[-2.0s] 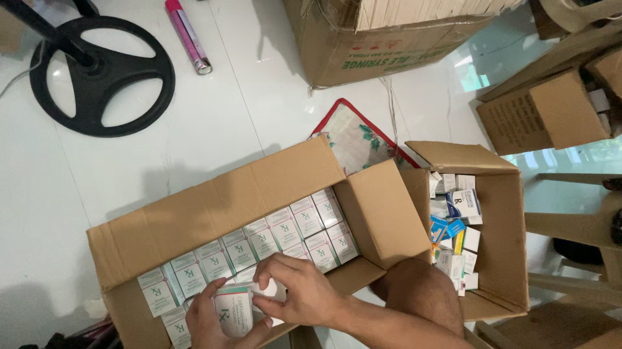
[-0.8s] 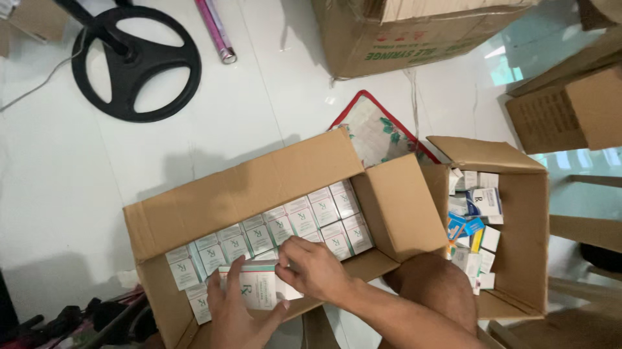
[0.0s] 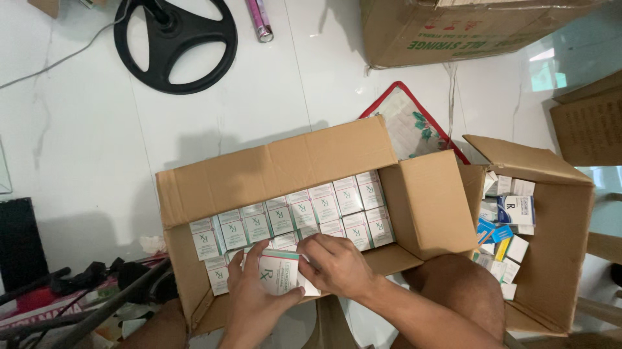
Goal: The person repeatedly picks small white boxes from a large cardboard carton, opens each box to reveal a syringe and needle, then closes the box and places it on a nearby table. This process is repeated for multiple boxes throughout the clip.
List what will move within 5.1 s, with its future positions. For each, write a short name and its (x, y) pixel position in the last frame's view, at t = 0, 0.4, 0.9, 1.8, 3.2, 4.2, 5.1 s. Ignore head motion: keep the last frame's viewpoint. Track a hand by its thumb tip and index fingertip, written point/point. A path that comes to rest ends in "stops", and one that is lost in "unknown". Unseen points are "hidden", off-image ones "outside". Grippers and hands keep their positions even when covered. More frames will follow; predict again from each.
small white Rx box: (278, 271) (280, 270) (280, 274) (285, 279) (274, 263) (266, 258) (260, 252)
left hand: (303, 289)/(263, 235) (302, 291)/(264, 238) (297, 298)/(267, 243) (299, 295)/(274, 249) (293, 272)/(262, 240) (285, 264)/(247, 238) (286, 259)/(232, 238)
right hand: (301, 258)/(302, 248) (302, 258)/(303, 246) (302, 267)/(299, 255) (314, 271)/(311, 265) (304, 252)/(298, 241) (296, 278)/(294, 270) (298, 272)/(290, 255)

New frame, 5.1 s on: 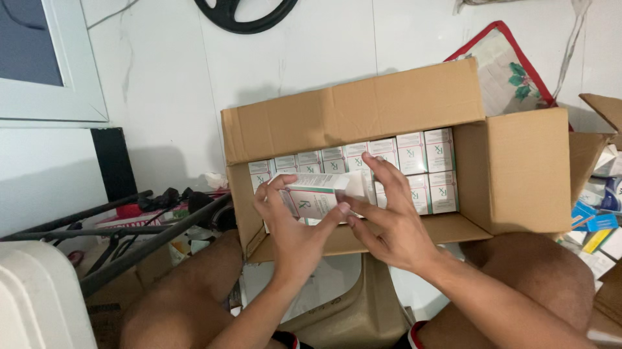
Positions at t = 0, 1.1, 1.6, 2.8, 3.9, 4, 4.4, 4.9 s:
small white Rx box: (317, 196) (341, 206) (342, 200) (344, 210) (350, 209) (350, 209) (349, 213) (337, 210)
left hand: (343, 207)/(290, 178) (346, 226)/(328, 182) (349, 232)/(356, 187) (348, 235)/(331, 207) (351, 232)/(338, 198) (351, 234)/(338, 195) (351, 236)/(340, 196) (352, 227)/(322, 185)
right hand: (353, 222)/(347, 204) (362, 212)/(359, 210) (375, 197)/(373, 202) (377, 211)/(377, 214) (370, 217)/(380, 214) (369, 218)/(379, 214) (361, 223)/(372, 200) (363, 229)/(357, 209)

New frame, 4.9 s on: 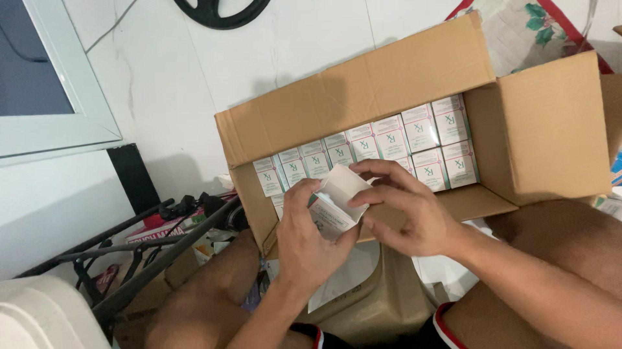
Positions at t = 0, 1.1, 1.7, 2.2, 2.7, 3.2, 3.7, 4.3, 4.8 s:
small white Rx box: (334, 206) (341, 212) (331, 207) (355, 222) (283, 241) outside outside outside outside
left hand: (354, 221)/(315, 183) (364, 227)/(329, 202) (346, 222)/(319, 197) (346, 226)/(334, 181) (261, 268)/(238, 222) outside outside outside (342, 238)/(347, 231)
right hand: (365, 223)/(355, 203) (363, 217)/(366, 206) (346, 231)/(346, 212) (372, 191)/(357, 174) (311, 336)/(314, 254) outside outside outside (396, 215)/(398, 196)

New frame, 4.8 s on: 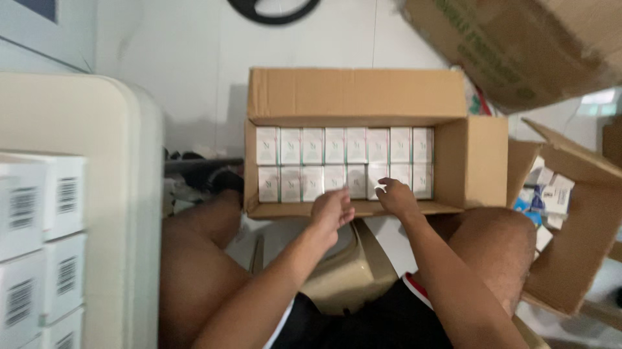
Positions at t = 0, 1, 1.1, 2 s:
small white Rx box: (266, 145) (266, 145) (280, 149) (357, 198)
left hand: (347, 190)/(349, 190) (347, 188)/(332, 175) (347, 185)/(333, 173) (348, 196)/(334, 161)
right hand: (378, 198)/(380, 186) (278, 162)/(289, 159) (289, 163)/(296, 161) (391, 204)/(387, 181)

